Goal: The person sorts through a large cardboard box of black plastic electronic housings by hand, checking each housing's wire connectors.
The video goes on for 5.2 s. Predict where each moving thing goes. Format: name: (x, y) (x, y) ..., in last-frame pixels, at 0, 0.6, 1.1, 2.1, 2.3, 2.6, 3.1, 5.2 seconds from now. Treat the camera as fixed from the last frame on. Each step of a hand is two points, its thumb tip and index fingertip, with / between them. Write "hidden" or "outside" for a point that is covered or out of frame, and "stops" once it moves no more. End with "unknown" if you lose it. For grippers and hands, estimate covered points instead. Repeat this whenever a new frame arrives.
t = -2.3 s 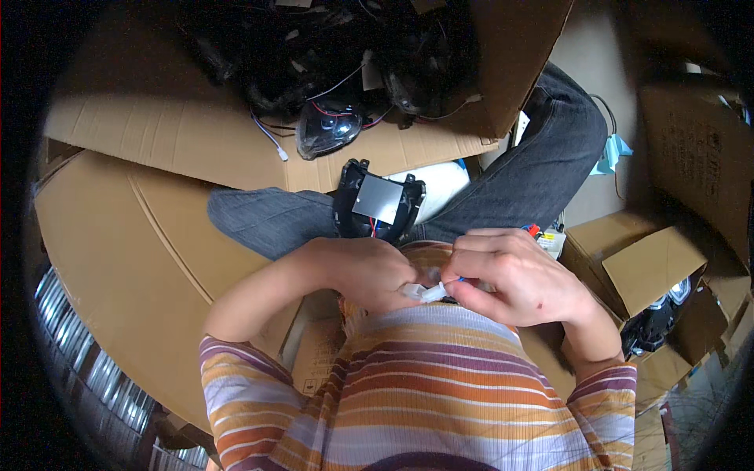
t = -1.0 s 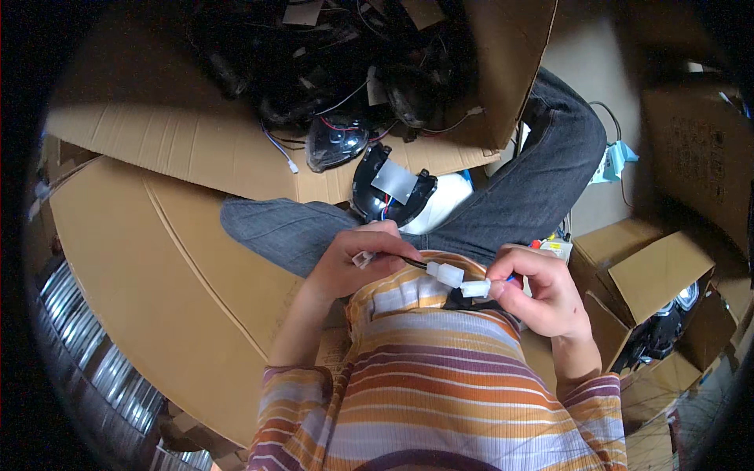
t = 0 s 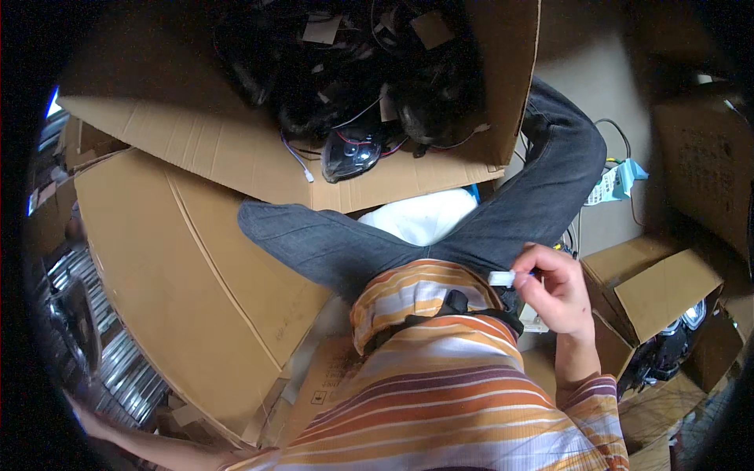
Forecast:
white test connector with wires: (502, 279) (506, 277) (515, 262) (482, 246) (482, 243) (489, 241) (510, 282) (500, 264)
black plastic housing with wires: (431, 112) (431, 112) (421, 117) (430, 192) (432, 180) (420, 172) (432, 198) hidden
left hand: (91, 391)/(83, 378) (397, 183)/(399, 157) (444, 166)/(439, 165) (442, 228)/(464, 197) (439, 235)/(463, 203) (442, 230)/(463, 201) (426, 256)/(441, 239) (324, 207)/(325, 190)
right hand: (520, 280)/(518, 282) (522, 280)/(522, 278) (528, 265)/(529, 263) (497, 249)/(497, 250) (495, 249)/(499, 250) (507, 250)/(508, 251) (520, 282)/(519, 281) (514, 268)/(515, 267)

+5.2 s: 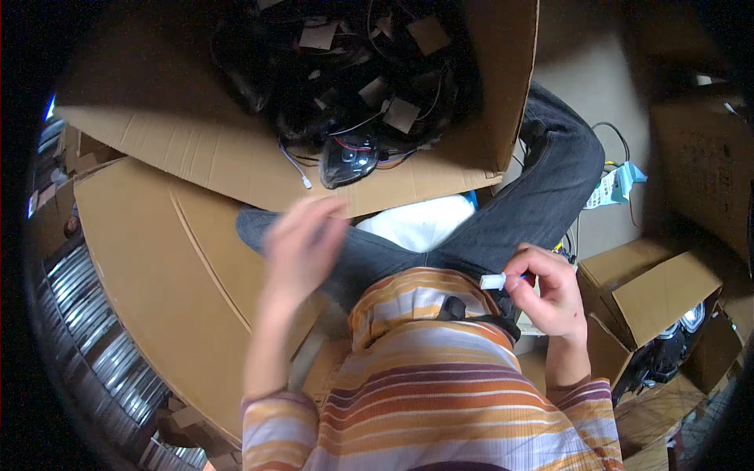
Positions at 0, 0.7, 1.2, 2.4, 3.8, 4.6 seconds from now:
white test connector with wires: (492, 281) (470, 283) (441, 267) (472, 283) (473, 271) (478, 271)
black plastic housing with wires: (349, 160) (344, 163) (366, 175) (378, 173) (75, 327) hidden
left hand: (313, 226)/(312, 208) (391, 178)/(388, 175) (402, 228)/(416, 203) (419, 255)/(437, 244) (80, 372)/(78, 364) (383, 151)/(366, 124)
right hand: (507, 285)/(508, 284) (489, 283)/(489, 282) (457, 270)/(458, 274) (488, 280)/(486, 282) (488, 273)/(488, 275) (492, 273)/(492, 275)

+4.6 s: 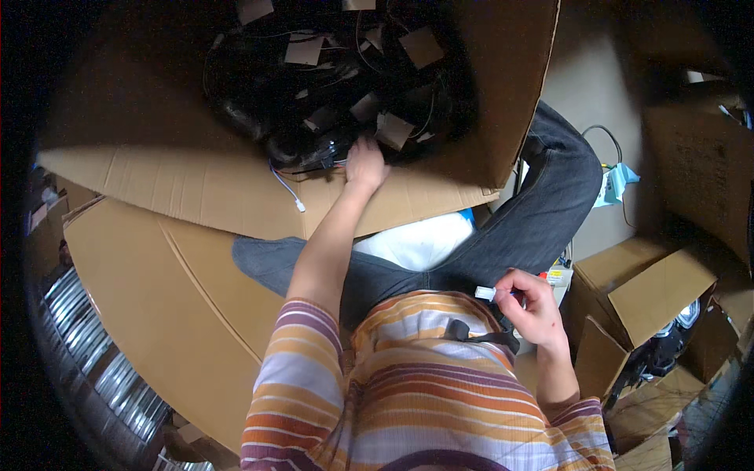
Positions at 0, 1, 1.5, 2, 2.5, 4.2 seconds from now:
white test connector with wires: (485, 293) (438, 270) (468, 262) (478, 288) (466, 296) (462, 291)
black plastic housing with wires: (311, 147) (383, 204) (385, 207) (384, 207) (386, 208) hidden
left hand: (386, 166)/(370, 139) (412, 267)/(423, 249) (421, 269)/(427, 243) (416, 282)/(425, 279) (410, 289)/(419, 288) (86, 337)/(78, 319)
right hand: (499, 295)/(499, 296) (448, 274)/(446, 278) (477, 265)/(476, 270) (488, 288)/(487, 292) (480, 296)/(481, 300) (477, 288)/(477, 292)

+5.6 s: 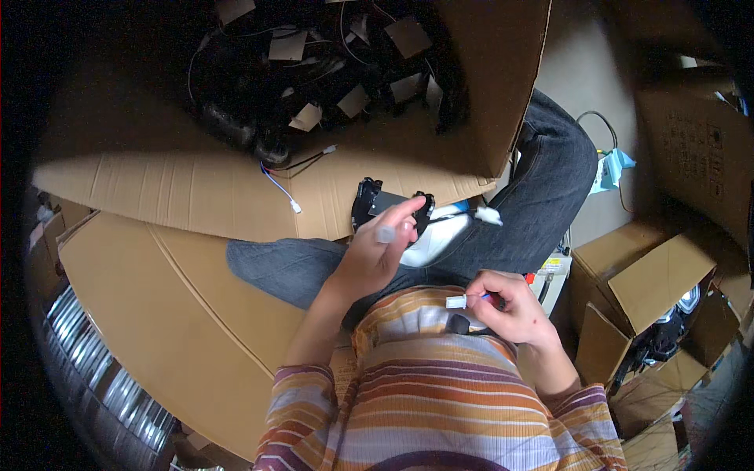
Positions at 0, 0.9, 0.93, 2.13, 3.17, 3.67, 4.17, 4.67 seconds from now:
white test connector with wires: (456, 303) (454, 325) (455, 326) (443, 297) (471, 317) (524, 275) (484, 285) (479, 262)
black plastic housing with wires: (391, 210) (420, 260) (420, 258) (409, 238) (402, 246) (387, 258) (116, 383) hidden
left hand: (404, 222)/(417, 204) (432, 355)/(397, 342) (431, 357)/(397, 342) (422, 313)/(428, 319) (392, 304)/(396, 311) (358, 308)/(365, 312) unknown
right hand: (472, 303)/(472, 301) (472, 315)/(473, 314) (471, 317)/(473, 317) (460, 302)/(459, 299) (483, 327)/(487, 323) (532, 280)/(531, 288) (501, 291)/(500, 293) (494, 268)/(492, 273)

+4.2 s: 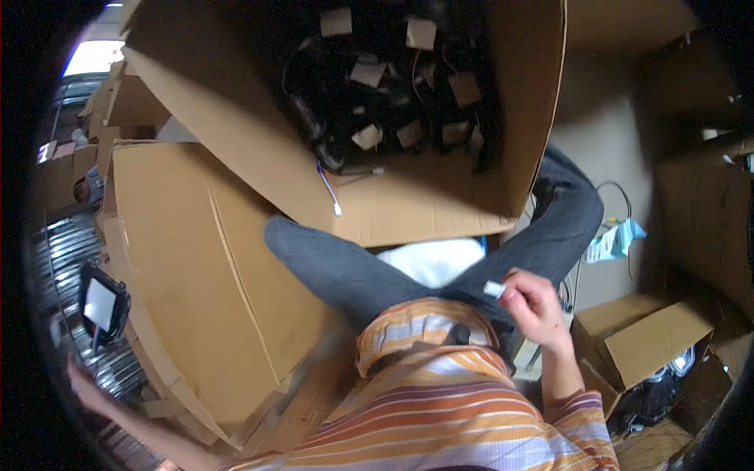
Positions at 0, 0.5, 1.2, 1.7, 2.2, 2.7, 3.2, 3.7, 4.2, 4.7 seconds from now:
white test connector with wires: (494, 288) (491, 272) (495, 330) (460, 316) (447, 328) (457, 316) (450, 314) (464, 320) (464, 324) (487, 313)
large cardboard box: (375, 106) (375, 106) (362, 111) (370, 100) (379, 124) (384, 142) stops
black plastic housing with wires: (409, 134) (409, 134) (409, 134) (409, 134) (409, 134) (429, 188) (452, 229) (424, 253) (417, 255) (430, 258)
left hand: (73, 364)/(68, 353) (118, 105)/(100, 71) (203, 185)/(208, 132) outside unknown
right hand: (507, 294)/(506, 298) (503, 278)/(500, 285) (506, 333)/(503, 342) (469, 323)/(469, 326) (460, 333)/(460, 336) (470, 320)/(469, 323) (463, 316)/(465, 320) (476, 327)/(479, 329) (480, 328)/(483, 332) (499, 319)/(501, 324)

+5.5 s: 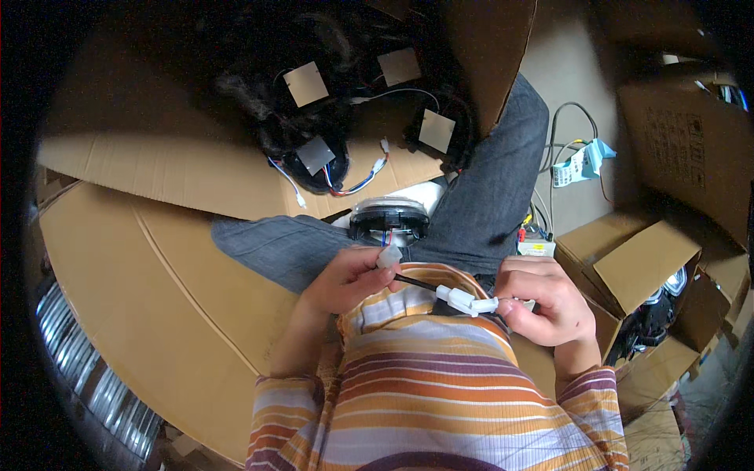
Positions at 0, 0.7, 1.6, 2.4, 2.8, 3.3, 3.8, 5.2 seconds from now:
white test connector with wires: (484, 305) (487, 302) (448, 314) (442, 309) (418, 304) (414, 299) (421, 285) (466, 292)
black plastic housing with wires: (390, 220) (388, 224) (84, 395) hidden hidden hidden hidden hidden
black plastic housing with wires: (316, 158) (316, 158) (316, 158) (315, 154) (333, 195) (344, 228) (342, 219) (374, 210)
left hand: (389, 273)/(393, 279) (396, 286)/(401, 292) unknown
right hand: (503, 306)/(507, 306) (505, 307)/(514, 306) (469, 316)/(462, 307) (462, 309)/(462, 303) (439, 302)/(439, 295) (433, 299)/(433, 292) (441, 285)/(443, 279) (483, 287)/(480, 286)

